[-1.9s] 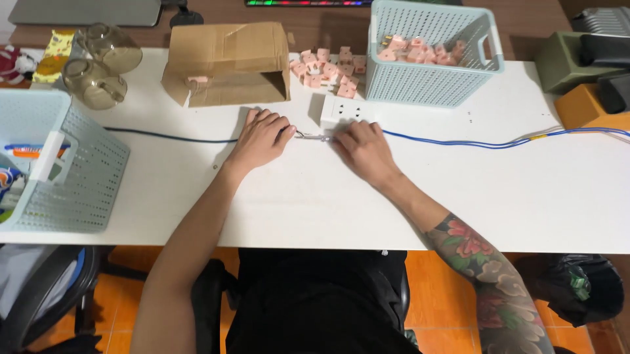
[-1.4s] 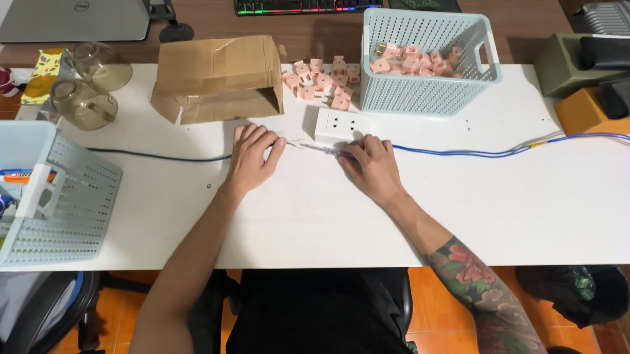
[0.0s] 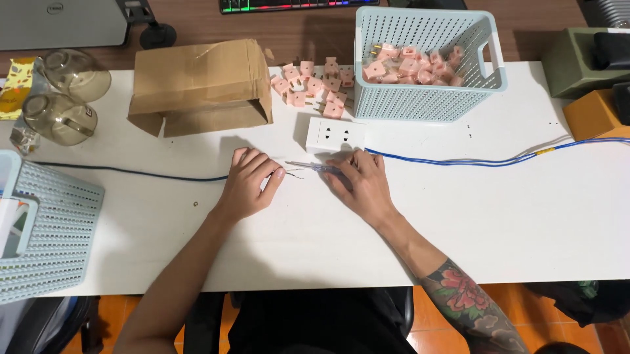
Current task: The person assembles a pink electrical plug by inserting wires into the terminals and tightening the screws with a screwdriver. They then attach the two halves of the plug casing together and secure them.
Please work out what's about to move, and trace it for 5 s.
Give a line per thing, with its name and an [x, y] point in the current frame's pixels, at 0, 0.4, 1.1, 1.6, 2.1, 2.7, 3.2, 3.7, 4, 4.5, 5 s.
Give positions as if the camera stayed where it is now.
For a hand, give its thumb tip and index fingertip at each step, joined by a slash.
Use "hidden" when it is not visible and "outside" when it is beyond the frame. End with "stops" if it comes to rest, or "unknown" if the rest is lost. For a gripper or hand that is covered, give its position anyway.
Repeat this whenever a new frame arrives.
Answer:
dark blue cable with stripped ends: [169, 177] [164, 180] [162, 174] [162, 176] [166, 183] [173, 195] [173, 191] [176, 196] stops
left hand: [282, 171]/[279, 176] [284, 175]/[280, 178] [279, 170]/[273, 177] [280, 173]/[278, 177] [287, 176]/[281, 181] [291, 180]/[287, 182] [295, 183]/[293, 184] [297, 191]/[294, 189] [295, 192]/[290, 192] [293, 189]/[289, 191] [293, 187]/[290, 188]
right hand: [326, 175]/[330, 164] [328, 175]/[331, 164] [327, 176]/[331, 164] [327, 175]/[330, 164] [325, 177]/[328, 166] [311, 173]/[309, 171] [324, 172]/[322, 169] [315, 185]/[314, 180] [314, 188]/[313, 187] [314, 185]/[314, 180] [314, 181]/[314, 174]

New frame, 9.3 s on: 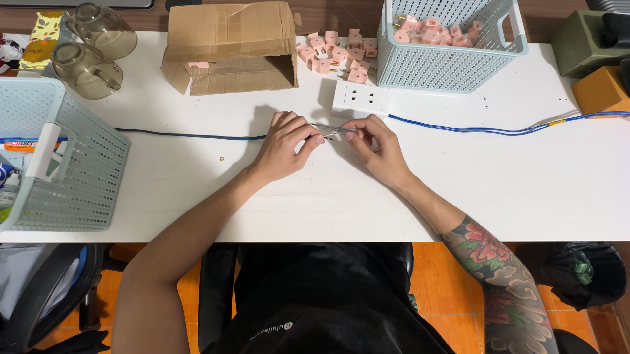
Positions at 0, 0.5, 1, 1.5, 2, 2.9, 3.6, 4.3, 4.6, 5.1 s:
dark blue cable with stripped ends: [219, 137] [218, 138] [218, 138] [216, 138] [206, 133] [213, 136] stops
clear-handled tester screwdriver: [337, 128] [337, 128] [337, 128] [337, 128] [343, 129] [393, 100] [395, 103] [389, 103] [372, 115] [361, 127]
left hand: [322, 137]/[317, 141] [322, 138]/[317, 142] [322, 138]/[316, 142] [321, 137]/[315, 140] [302, 136]/[298, 129] [326, 77]/[340, 63] [320, 92]/[326, 68] [331, 144]/[334, 122] [330, 146]/[337, 124] [335, 154]/[341, 136]
right hand: [348, 134]/[344, 127] [345, 140]/[345, 131] [343, 138]/[346, 132] [339, 143]/[338, 141] [351, 139]/[355, 126] [389, 101]/[394, 93] [404, 95]/[403, 89] [395, 94]/[402, 72] [376, 112]/[379, 87] [364, 126]/[359, 104]

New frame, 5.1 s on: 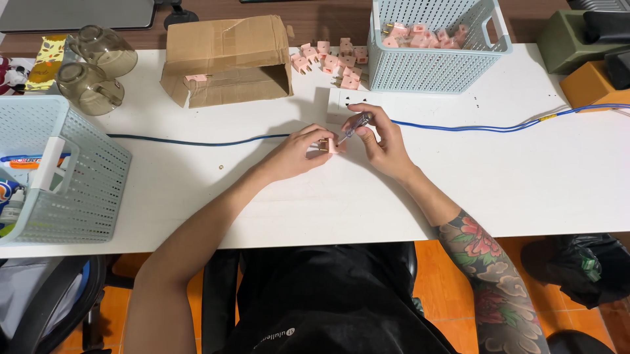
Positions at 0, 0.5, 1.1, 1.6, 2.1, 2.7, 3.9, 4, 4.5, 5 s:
clear-handled tester screwdriver: [353, 128] [347, 133] stops
right hand: [356, 128]/[351, 106] [348, 134]/[343, 114] [348, 126]/[338, 112] [339, 122]/[326, 105] [341, 127]/[336, 112] [342, 127]/[333, 108] [347, 126]/[335, 109] [342, 127]/[332, 108] [342, 126]/[336, 109] [347, 123]/[336, 107]

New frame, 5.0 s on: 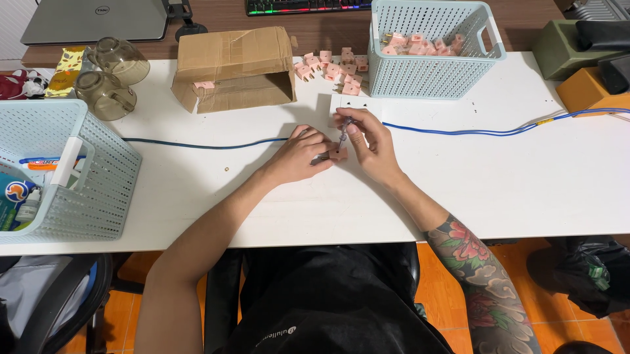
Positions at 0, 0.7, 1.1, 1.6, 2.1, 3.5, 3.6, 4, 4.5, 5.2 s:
clear-handled tester screwdriver: [344, 134] [344, 134] [344, 134] [344, 133] [345, 133] [383, 104] [384, 104] [364, 149] [358, 147] [356, 149]
pink plug (main casing half): [338, 154] [338, 156] [338, 155] [339, 155] [338, 154] [337, 148] [336, 148] [314, 119] stops
small plug screw: hidden hidden hidden hidden hidden hidden hidden [325, 148] [325, 148] [315, 137]
left hand: [334, 162]/[335, 151] [334, 163]/[334, 151] [334, 163]/[335, 151] [335, 163]/[335, 152] [334, 163]/[335, 151] [332, 142]/[339, 132] [332, 142]/[340, 134] [301, 112]/[308, 104] stops
right hand: [348, 125]/[337, 110] [346, 126]/[336, 108] [345, 126]/[337, 107] [343, 128]/[338, 110] [350, 124]/[341, 106] [390, 101]/[389, 77] [379, 103]/[382, 79] [351, 150]/[343, 148] [339, 147]/[335, 138] [344, 143]/[334, 137]

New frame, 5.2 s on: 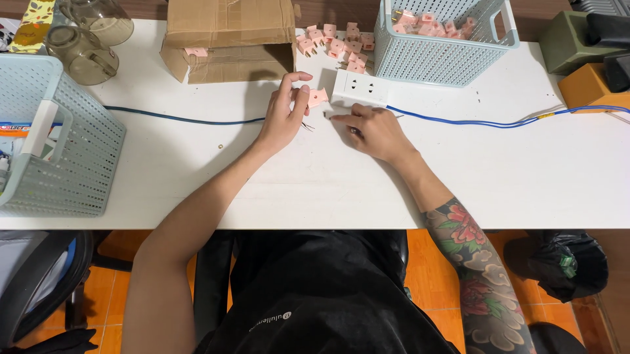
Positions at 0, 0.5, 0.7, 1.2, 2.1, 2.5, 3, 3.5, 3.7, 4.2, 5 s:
clear-handled tester screwdriver: [358, 132] [359, 124] [356, 135] [360, 136] [375, 122] [377, 121] [369, 118] [372, 115] [374, 115] [381, 116] [378, 121]
pink plug (main casing half): [317, 96] [329, 121] [331, 130] [337, 137] [347, 122] [344, 121] [338, 119] [342, 121] [345, 120] [356, 126] [356, 135]
left hand: [304, 90]/[310, 81] [323, 111]/[329, 100] [327, 122]/[332, 111] [334, 149]/[336, 118] [339, 145]/[336, 101] [341, 123]/[340, 115] [337, 117]/[339, 100] [340, 125]/[339, 93] [341, 127]/[341, 93] [335, 155]/[339, 117] [343, 149]/[340, 121]
right hand: [346, 125]/[336, 118] [332, 137]/[335, 108] [332, 139]/[333, 122] [338, 147]/[340, 132] [352, 121]/[349, 126] [348, 116]/[345, 132] [346, 116]/[343, 116] [347, 112]/[345, 115] [351, 113]/[348, 115] [362, 117]/[367, 120] [363, 124]/[358, 120]

